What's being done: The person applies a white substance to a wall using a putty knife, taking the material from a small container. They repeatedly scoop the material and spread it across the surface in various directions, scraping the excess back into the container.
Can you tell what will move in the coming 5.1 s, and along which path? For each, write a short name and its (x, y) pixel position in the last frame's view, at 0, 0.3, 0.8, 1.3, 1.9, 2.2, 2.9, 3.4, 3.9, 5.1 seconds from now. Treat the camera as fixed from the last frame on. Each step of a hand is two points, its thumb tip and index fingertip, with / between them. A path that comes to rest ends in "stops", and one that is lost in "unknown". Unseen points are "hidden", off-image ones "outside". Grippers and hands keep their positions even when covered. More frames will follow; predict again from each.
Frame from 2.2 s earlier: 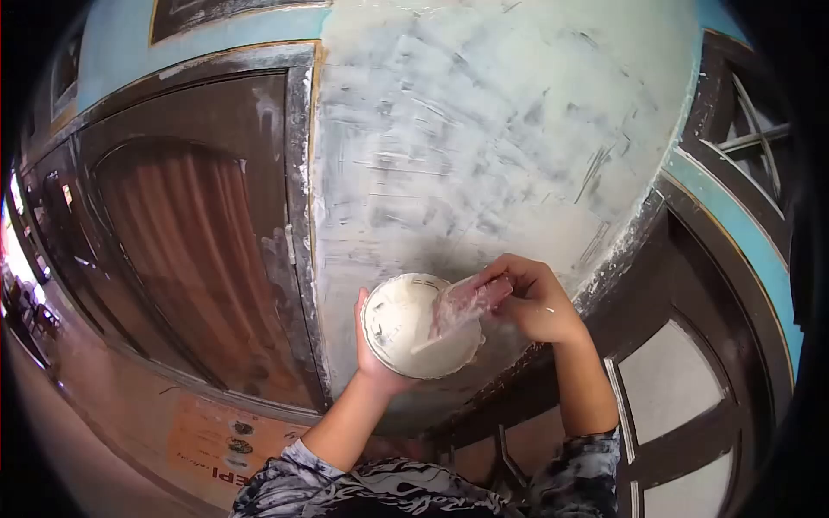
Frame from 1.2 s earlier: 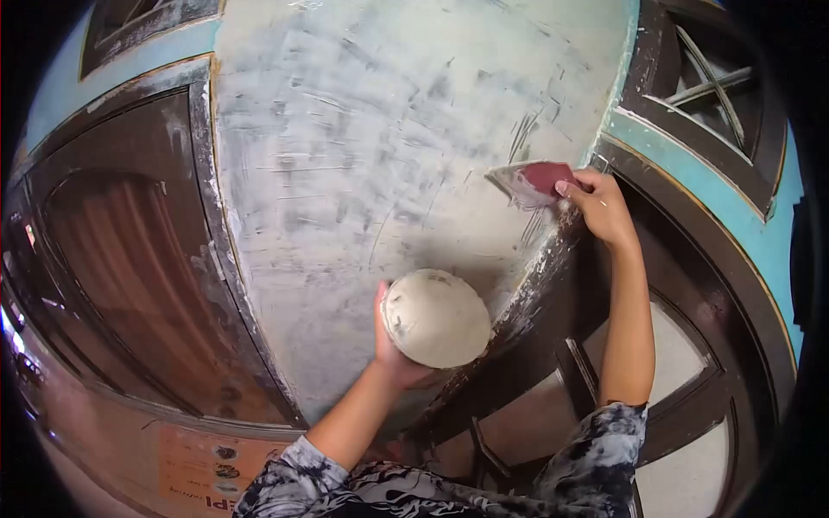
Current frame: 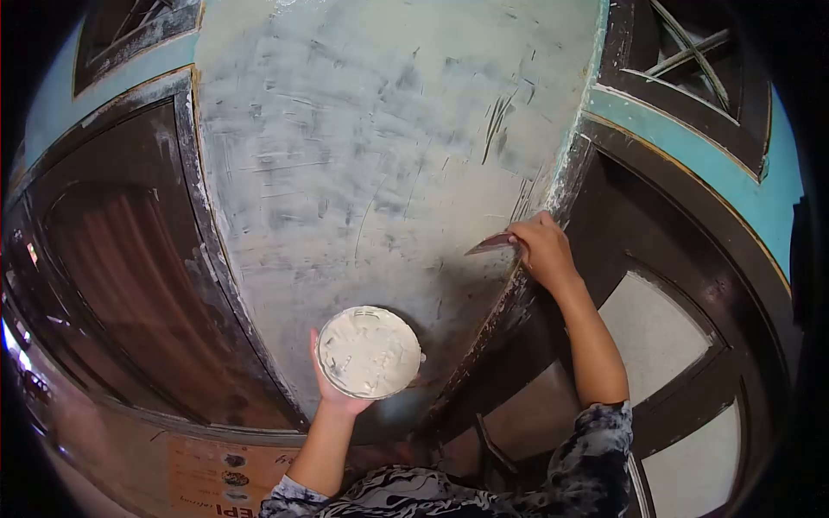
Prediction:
small round tub of white putty: (374, 349) (373, 353) (371, 355) (372, 353) (361, 356) (363, 355) (367, 354) (368, 357) (368, 360) (325, 372)
red plastic putty knife: (494, 242) (506, 217) (502, 206) (524, 166) (485, 273) (489, 251) (534, 149) (523, 181) (499, 213) (509, 218)
right hand: (519, 237)/(512, 230) (536, 215)/(530, 206) (535, 209)/(527, 195) (558, 167)/(554, 156) (506, 290)/(502, 275) (514, 268)/(509, 252) (565, 158)/(562, 142) (523, 197)/(524, 193) (502, 225)/(498, 234) (503, 234)/(491, 242)

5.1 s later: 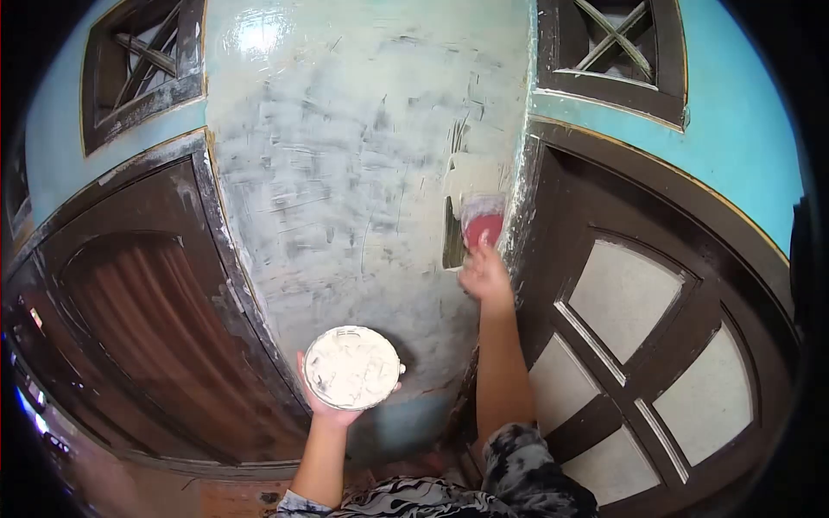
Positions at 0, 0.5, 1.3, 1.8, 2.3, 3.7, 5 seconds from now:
small round tub of white putty: (352, 368) (351, 368) (350, 369) (351, 372) (344, 378) (340, 376) (334, 383)
red plastic putty knife: (483, 219) (466, 245) (478, 183) (476, 235) (471, 265) (467, 255) (461, 274)
right hand: (480, 233)/(472, 242) (467, 256)/(460, 266) (483, 195)/(471, 208) (476, 246)/(467, 258) (474, 272)/(463, 283) (486, 254)/(483, 250) (475, 270)/(475, 266)

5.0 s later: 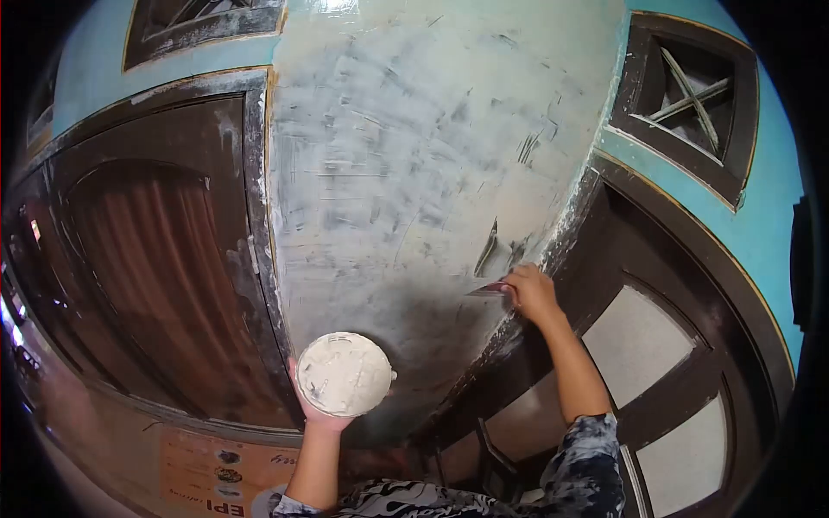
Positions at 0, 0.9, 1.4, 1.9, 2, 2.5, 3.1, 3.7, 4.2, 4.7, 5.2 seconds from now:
small round tub of white putty: (343, 374) (336, 377) (337, 380) (330, 373) (325, 374) (309, 378) (305, 367) (316, 370) (314, 380) (320, 381) (321, 382)
red plastic putty knife: (491, 289) (510, 262) (521, 244) (448, 311) (412, 311) (353, 356) (338, 347) (339, 375) (339, 386) (351, 385) (354, 385)
left hand: (289, 359)/(350, 338) (280, 361)/(338, 340) (283, 363)/(342, 343) (273, 358)/(334, 335) (265, 362)/(324, 335) (252, 380)/(290, 343) (254, 383)/(283, 339) (265, 362)/(309, 336) (266, 366)/(307, 345) (273, 368)/(311, 348) (274, 366)/(313, 348)
right hand: (505, 287)/(507, 284) (533, 259)/(532, 256) (544, 235)/(547, 231) (463, 308)/(453, 299) (431, 313)/(421, 298) (363, 333)/(353, 323) (368, 362)/(356, 340) (371, 376)/(351, 369) (374, 390)/(350, 385) (386, 387)/(360, 382) (389, 384)/(359, 382)

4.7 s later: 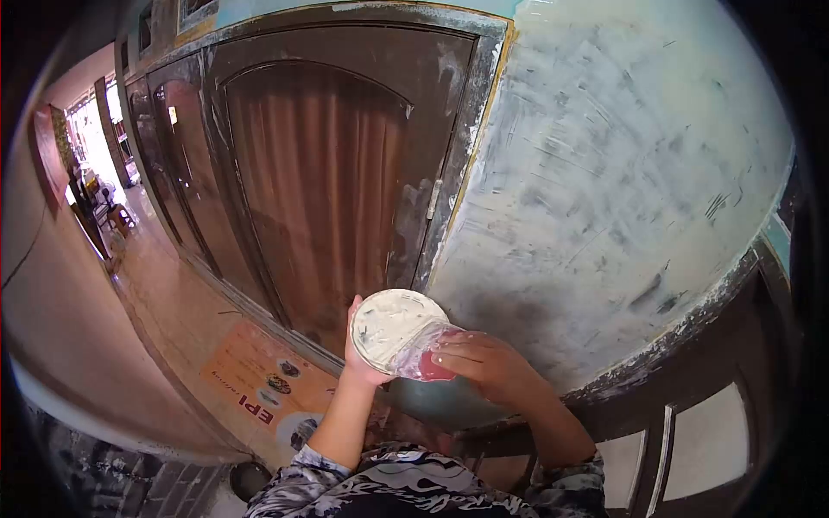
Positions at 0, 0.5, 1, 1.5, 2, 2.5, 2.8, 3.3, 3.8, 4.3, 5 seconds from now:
small round tub of white putty: (399, 333) (399, 335) (401, 336) (418, 344) (410, 338) (421, 335) (417, 328) (415, 326) (421, 334) (459, 354) (479, 344)
red plastic putty knife: (429, 352) (431, 353) (431, 343) (463, 302) (619, 319) (658, 292) (654, 292) (640, 301) (626, 317) (638, 323) (628, 351)
left hand: (356, 298)/(407, 295) (358, 297)/(408, 297) (359, 300)/(419, 301) (376, 303)/(432, 306) (369, 294)/(433, 305) (383, 284)/(451, 304) (377, 282)/(441, 296) (374, 279)/(439, 293) (382, 286)/(448, 307) (428, 301)/(488, 326) (442, 297)/(506, 314)
right hand: (463, 371)/(440, 354) (468, 370)/(439, 353) (471, 356)/(447, 343) (485, 313)/(476, 299) (609, 342)/(612, 328) (643, 313)/(648, 294) (636, 312)/(643, 290) (616, 322)/(627, 300) (606, 334)/(617, 318) (643, 346)/(650, 335) (647, 364)/(640, 344)

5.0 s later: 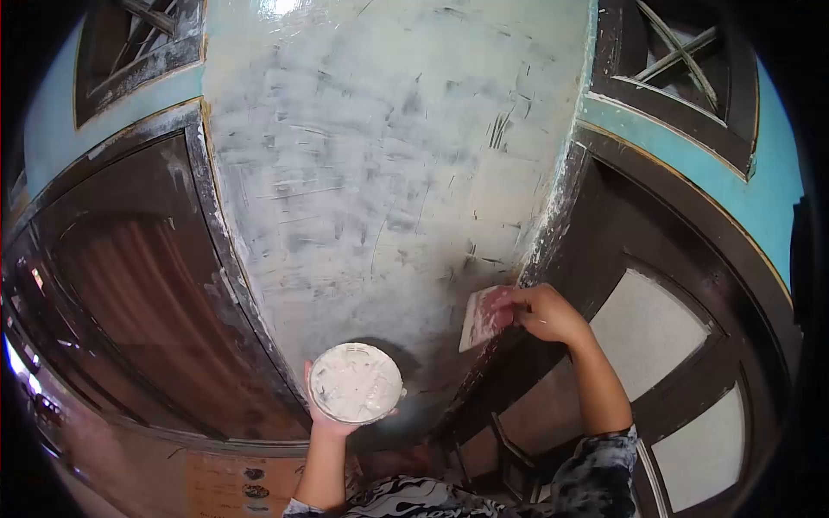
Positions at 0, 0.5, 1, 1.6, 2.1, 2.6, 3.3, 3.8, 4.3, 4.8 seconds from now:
red plastic putty knife: (487, 316) (491, 256) (489, 262) (505, 239) (504, 230) (505, 219) (487, 285) (530, 210) (526, 209) (498, 249)
right hand: (515, 315)/(495, 304) (505, 253)/(512, 254) (504, 253)/(507, 255) (524, 235)/(523, 235) (520, 226)/(524, 224) (525, 214)/(530, 213) (501, 277)/(503, 273) (547, 208)/(549, 204) (545, 205)/(548, 204) (515, 237)/(519, 239)

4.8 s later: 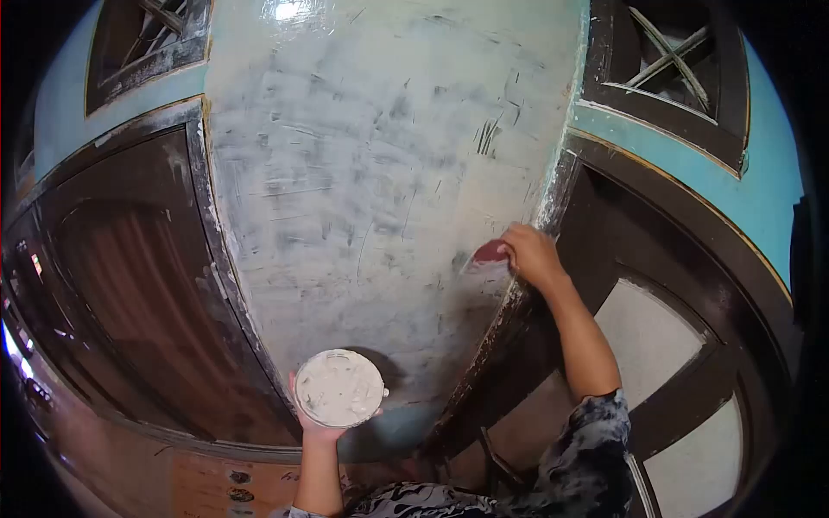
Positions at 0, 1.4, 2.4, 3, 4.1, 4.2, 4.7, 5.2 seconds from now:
small round tub of white putty: hidden (339, 386) (333, 374) (327, 381) (304, 391) (308, 390) (314, 393) (307, 393)
red plastic putty knife: (487, 258) (497, 219) (528, 148) (409, 331) (344, 388) (347, 387) (348, 382) (353, 367)
right hand: (504, 245)/(509, 247) (510, 209)/(518, 205) (559, 152)/(565, 150) (427, 363)/(431, 340) (371, 402)/(354, 389) (374, 397)/(360, 387) (371, 392)/(359, 381) (369, 376)/(357, 364)

